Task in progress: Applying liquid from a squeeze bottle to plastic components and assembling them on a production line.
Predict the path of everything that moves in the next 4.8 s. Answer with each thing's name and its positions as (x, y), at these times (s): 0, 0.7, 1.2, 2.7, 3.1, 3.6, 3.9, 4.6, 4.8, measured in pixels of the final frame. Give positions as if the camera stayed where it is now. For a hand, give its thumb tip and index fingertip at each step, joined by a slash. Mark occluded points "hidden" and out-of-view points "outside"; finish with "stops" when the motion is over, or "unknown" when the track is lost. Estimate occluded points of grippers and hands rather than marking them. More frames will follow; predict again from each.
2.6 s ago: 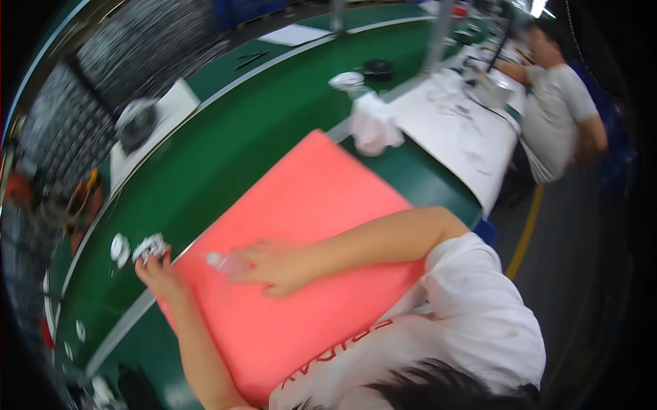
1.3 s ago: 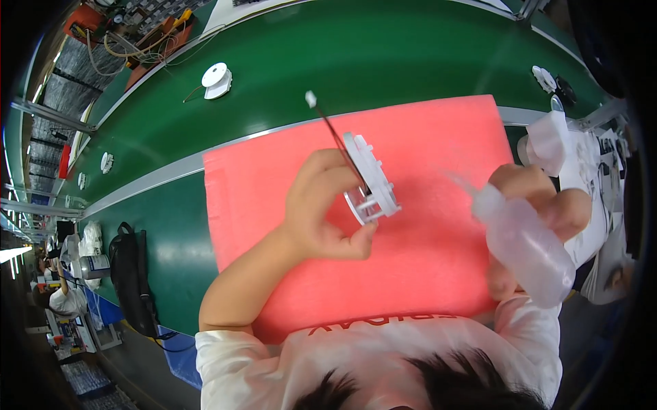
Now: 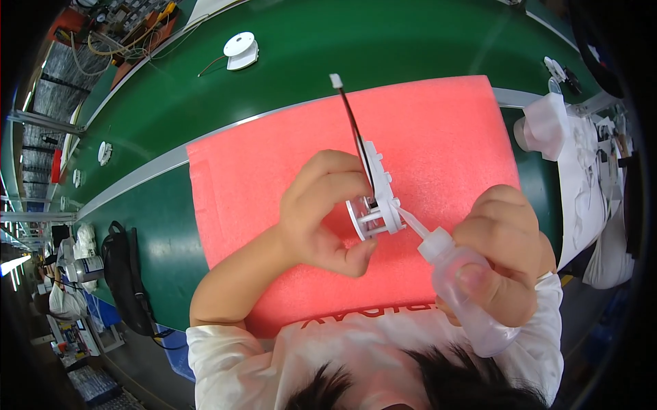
white plastic component with wire: (376, 192) (370, 183) (361, 183) (315, 150) (345, 172) (347, 181) (344, 181) (355, 188) (353, 189)
translucent squeeze bottle: (470, 295) (463, 301) (462, 303) (509, 195) (498, 279) (477, 277) (471, 275) (473, 285) (467, 280)
translucent pointed nozzle cap: (431, 241) (431, 250) (435, 259) (460, 172) (448, 238) (434, 232) (435, 234) (443, 248) (440, 244)
left hand: (365, 236)/(366, 189) (359, 209)/(356, 159) (310, 157)/(366, 161) (271, 135)/(326, 119) (293, 146)/(363, 143) (299, 152)/(373, 154) (301, 157)/(373, 161) (307, 158)/(381, 169) (306, 162)/(382, 168)
right hand: (430, 280)/(465, 276) (421, 295)/(452, 303) (431, 304)/(462, 310) (474, 225)/(492, 149) (445, 332)/(490, 243) (425, 306)/(471, 251) (448, 288)/(454, 255) (435, 323)/(475, 273) (433, 318)/(468, 265)

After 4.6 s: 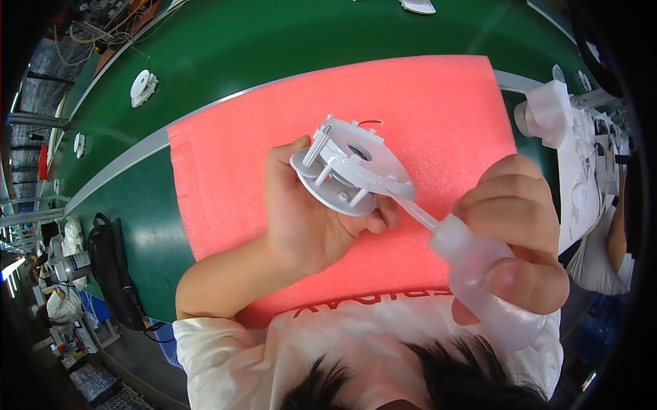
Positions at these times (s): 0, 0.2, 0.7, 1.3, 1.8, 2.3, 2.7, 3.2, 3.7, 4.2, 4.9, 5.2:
white plastic component with wire: (349, 166) (347, 167) (334, 168) (310, 155) (268, 32) (331, 15) stops
white plastic component with wire: (418, 5) (418, 5) (418, 5) (418, 5) (418, 5) (418, 5) (486, 11) (472, 4) outside (204, 176) (189, 162) (159, 164)
white plastic component with wire: (144, 88) (144, 88) (144, 88) (144, 88) (144, 88) (144, 88) (144, 88) (227, 40) (204, 38) (138, 218) (134, 239) (134, 239)
translucent squeeze bottle: (493, 287) (487, 281) (482, 284) (503, 275) (393, 86) (352, 97) (370, 123) (316, 110) (316, 110) (319, 112) (325, 115) (415, 120)
translucent pointed nozzle cap: (446, 234) (442, 229) (444, 235) (459, 241) (348, 66) (344, 76) (369, 108) (280, 98) (280, 98) (291, 100) (308, 102) (435, 50)
left hand: (292, 133)/(377, 144) (290, 137)/(378, 143) (279, 139)/(368, 148) (248, 128)/(336, 120) (270, 43)/(255, 17) (377, 104)/(363, 84) (387, 145)/(370, 99) (219, 20)/(202, 30) (192, 38)/(191, 33) (125, 206)/(132, 201) (170, 180)/(168, 185) (133, 200)/(130, 207)
right hand: (443, 324)/(497, 274) (440, 320)/(491, 265) (447, 308)/(482, 275) (471, 297)/(510, 242) (403, 126)/(378, 53) (401, 88)/(409, 12) (473, 20)/(483, 18) (474, 15)/(473, 11) outside (255, 165)/(243, 145) (307, 129)/(312, 96) (386, 106)/(368, 71)

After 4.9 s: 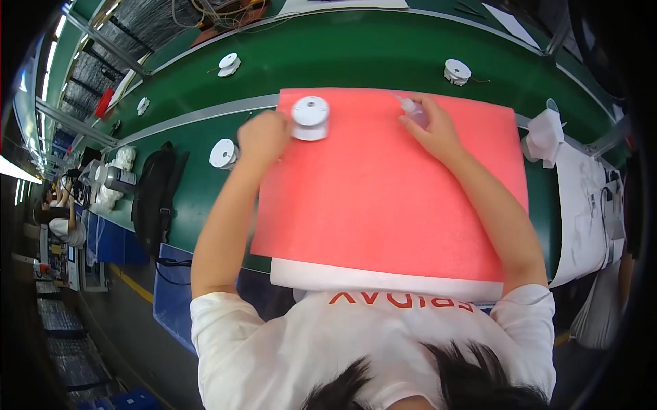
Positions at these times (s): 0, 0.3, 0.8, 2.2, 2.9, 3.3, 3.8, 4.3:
white plastic component with wire: (310, 117) (282, 111) (239, 104) (212, 134) stops
white plastic component with wire: (228, 65) (228, 65) (228, 65) (281, 55) (186, 87) (169, 199) (200, 183) (200, 183)
translucent squeeze bottle: (416, 114) (472, 100) (516, 138) (431, 114) (440, 94) (411, 130) (470, 108) (418, 144)
translucent pointed nozzle cap: (407, 105) (480, 74) (522, 88) (446, 105) (468, 90) (424, 114) (506, 84) (415, 139)
left hand: (286, 125)/(278, 131) (238, 130)/(228, 136) (226, 103)/(220, 111) (289, 51)/(266, 52) (197, 78)/(181, 93) (180, 188)/(161, 197) (208, 133)/(194, 128) (390, 110)/(389, 115)
right hand: (405, 118)/(411, 101) (462, 87)/(454, 78) (547, 86)/(497, 75) (439, 113)/(432, 98) (439, 102)/(439, 83) (427, 122)/(425, 110) (490, 101)/(486, 73) (410, 158)/(414, 126)

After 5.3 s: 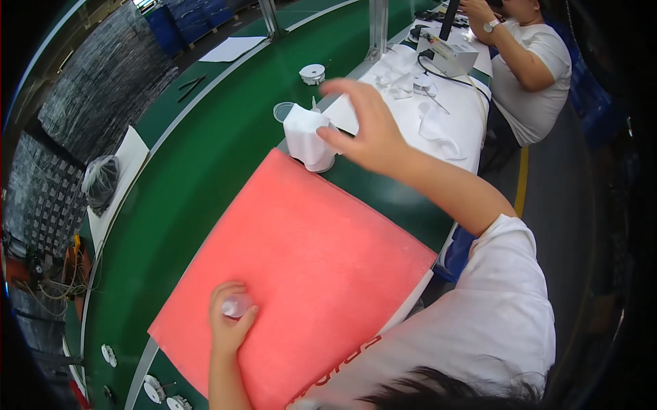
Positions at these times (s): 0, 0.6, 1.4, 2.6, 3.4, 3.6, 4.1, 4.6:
translucent squeeze bottle: (315, 113) (320, 100) (271, 350) (275, 345) (301, 371) (302, 380) (293, 355) (284, 349)
translucent pointed nozzle cap: (314, 104) (293, 198) (266, 355) (275, 341) (301, 371) (296, 365) (284, 350) (278, 341)
left hand: (253, 309)/(241, 292) (259, 306)/(240, 287) (298, 346)/(272, 322) (309, 346)/(297, 336) (322, 385)/(324, 375) (319, 394)/(328, 383) (313, 363)/(310, 355) (311, 366)/(310, 345)
right hand: (326, 134)/(326, 97) (318, 90)/(313, 93) (257, 355)/(263, 343) (266, 341)/(280, 333) (296, 373)/(303, 358) (306, 379)/(309, 362) (276, 355)/(294, 343) (272, 345)/(284, 336)

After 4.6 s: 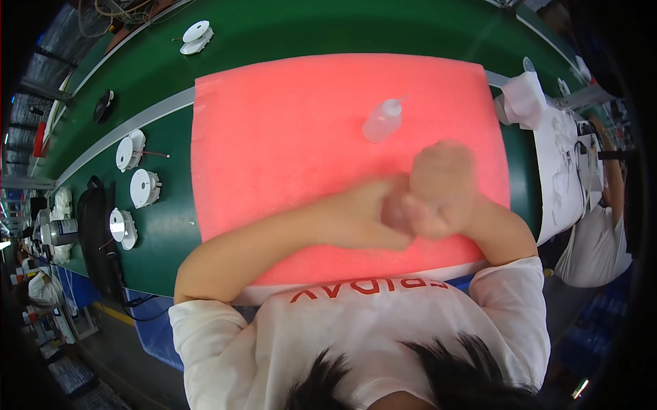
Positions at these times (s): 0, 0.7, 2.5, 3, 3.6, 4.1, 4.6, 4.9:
white plastic component with wire: (196, 38) (196, 38) (286, 10) (140, 150) (162, 238) stops
translucent squeeze bottle: (382, 122) (382, 122) (382, 122) (379, 119) (360, 175) (378, 174) (393, 188) (388, 185)
translucent squeeze bottle: (398, 211) (403, 216) (321, 98) stops
translucent pointed nozzle cap: (392, 107) (392, 107) (392, 107) (387, 100) (395, 134) (407, 131) (409, 147) (409, 136)
translucent pointed nozzle cap: (453, 199) (469, 178) (428, 127) stops
left hand: (396, 251)/(407, 228) (408, 261)/(414, 239) (275, 10)/(273, 19) (121, 163)/(125, 173) (299, 205)/(276, 135) (390, 203)/(403, 174) (400, 235)/(416, 213) (397, 221)/(401, 201)
right hand: (404, 196)/(422, 199) (461, 163)/(454, 175) (621, 213)/(619, 182) (390, 115)/(384, 92) (365, 135)/(397, 133) (378, 139)/(401, 142) (383, 161)/(403, 152) (381, 153)/(406, 146)

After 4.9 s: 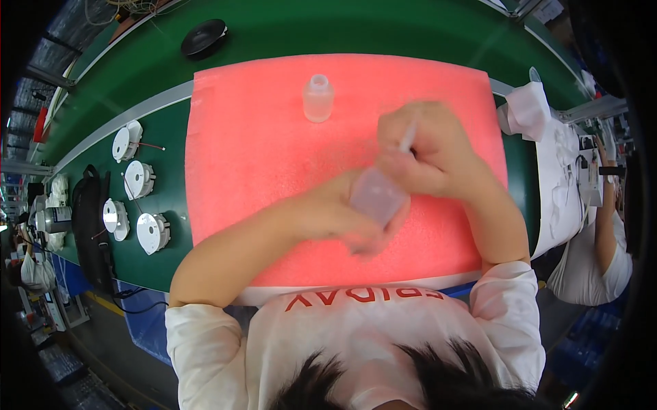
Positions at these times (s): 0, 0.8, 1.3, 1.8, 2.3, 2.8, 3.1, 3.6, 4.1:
translucent squeeze bottle: (379, 195) (388, 193) (375, 156) (369, 158) (369, 158) (369, 158) hidden hidden hidden
translucent squeeze bottle: (318, 98) (318, 98) (318, 98) (318, 98) (318, 98) (348, 113) (355, 129) (372, 174) (376, 180)
translucent pointed nozzle cap: (406, 143) (459, 98) (436, 96) (551, 93) (473, 38) (382, 90) (382, 108) (403, 154) (409, 158)
left hand: (387, 232)/(393, 210) (402, 221)/(399, 194) (394, 175)/(374, 140) (396, 177)/(369, 125) (324, 100)/(292, 71) (367, 130)/(356, 93) (372, 146)/(363, 100) (398, 212)/(403, 172) (399, 202)/(382, 146)
right hand: (374, 160)/(402, 154) (463, 82)/(447, 111) (449, 74)/(428, 89) (575, 89)/(536, 70) (484, 30)/(473, 29) (401, 75)/(385, 77) (402, 96)/(387, 87) (437, 155)/(380, 131) (414, 177)/(378, 130)

